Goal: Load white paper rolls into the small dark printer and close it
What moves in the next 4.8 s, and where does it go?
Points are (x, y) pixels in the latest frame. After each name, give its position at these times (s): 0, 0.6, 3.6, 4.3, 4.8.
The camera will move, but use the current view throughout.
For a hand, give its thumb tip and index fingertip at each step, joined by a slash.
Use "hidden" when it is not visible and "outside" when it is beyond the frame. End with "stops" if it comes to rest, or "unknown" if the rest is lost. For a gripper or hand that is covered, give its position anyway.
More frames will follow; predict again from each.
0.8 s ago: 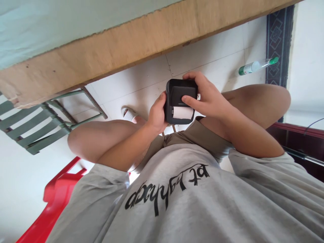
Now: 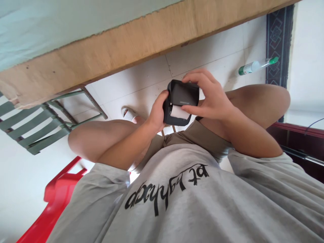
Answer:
white paper roll: (180, 111) (180, 99) outside stops
white paper roll with wide dark core: hidden hidden (250, 31) (187, 81) (179, 89)
right hand: (180, 106)/(178, 83) (181, 94)/(181, 93) (270, 31)/(239, 24) (184, 82)/(182, 68) (173, 98)/(174, 80)

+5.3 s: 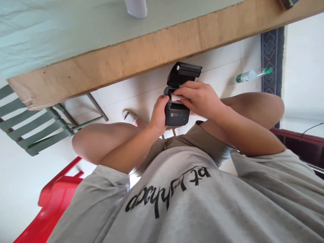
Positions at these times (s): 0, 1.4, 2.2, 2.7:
small dark portable printer: (177, 107) (184, 108) (185, 104) (182, 106)
left hand: (168, 93)/(169, 100) (186, 102)/(177, 96) (169, 93)/(180, 96) (169, 93)/(175, 97)
right hand: (179, 97)/(172, 94) (181, 108)/(178, 89) (187, 101)/(181, 82) (182, 116)/(176, 87)

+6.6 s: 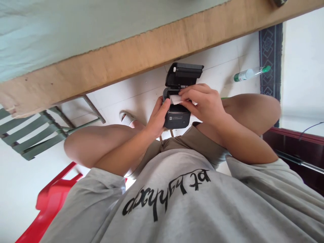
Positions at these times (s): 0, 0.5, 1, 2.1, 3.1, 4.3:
small dark portable printer: (178, 107) (175, 105) (178, 109) (175, 110) (175, 109) (172, 106)
white paper roll: (177, 99) (175, 106) hidden hidden hidden (191, 96)
left hand: (170, 94)/(171, 99) (179, 110)/(168, 100) (182, 117)/(170, 100) (176, 108)/(170, 100) (161, 92)/(170, 100) (164, 94)/(166, 101)
right hand: (180, 101)/(181, 100) (180, 118)/(185, 114) (201, 81)/(196, 75) (174, 113)/(172, 90) (176, 120)/(171, 92) (192, 102)/(186, 89)

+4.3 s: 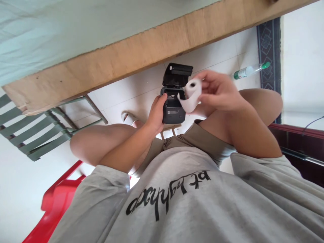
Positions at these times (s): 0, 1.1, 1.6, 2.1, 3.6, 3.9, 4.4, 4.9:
small dark portable printer: (174, 103) (175, 105) (174, 105) (173, 105) (181, 106) (179, 108) (178, 107) (176, 105)
white paper roll: (192, 92) hidden (116, 18) stops
white paper roll with wide dark core: hidden outside (186, 61) (183, 96) hidden hidden hidden hidden

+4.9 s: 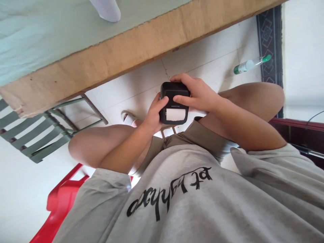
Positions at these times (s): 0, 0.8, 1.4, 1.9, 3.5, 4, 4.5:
left hand: (167, 92)/(170, 93) (161, 84)/(170, 94) (170, 90)/(174, 93) (169, 90)/(172, 94) (162, 91)/(169, 97) (162, 88)/(170, 98) (160, 91)/(166, 99)
right hand: (172, 98)/(168, 82) (175, 96)/(170, 82) (185, 86)/(177, 83) (179, 99)/(176, 95) unknown

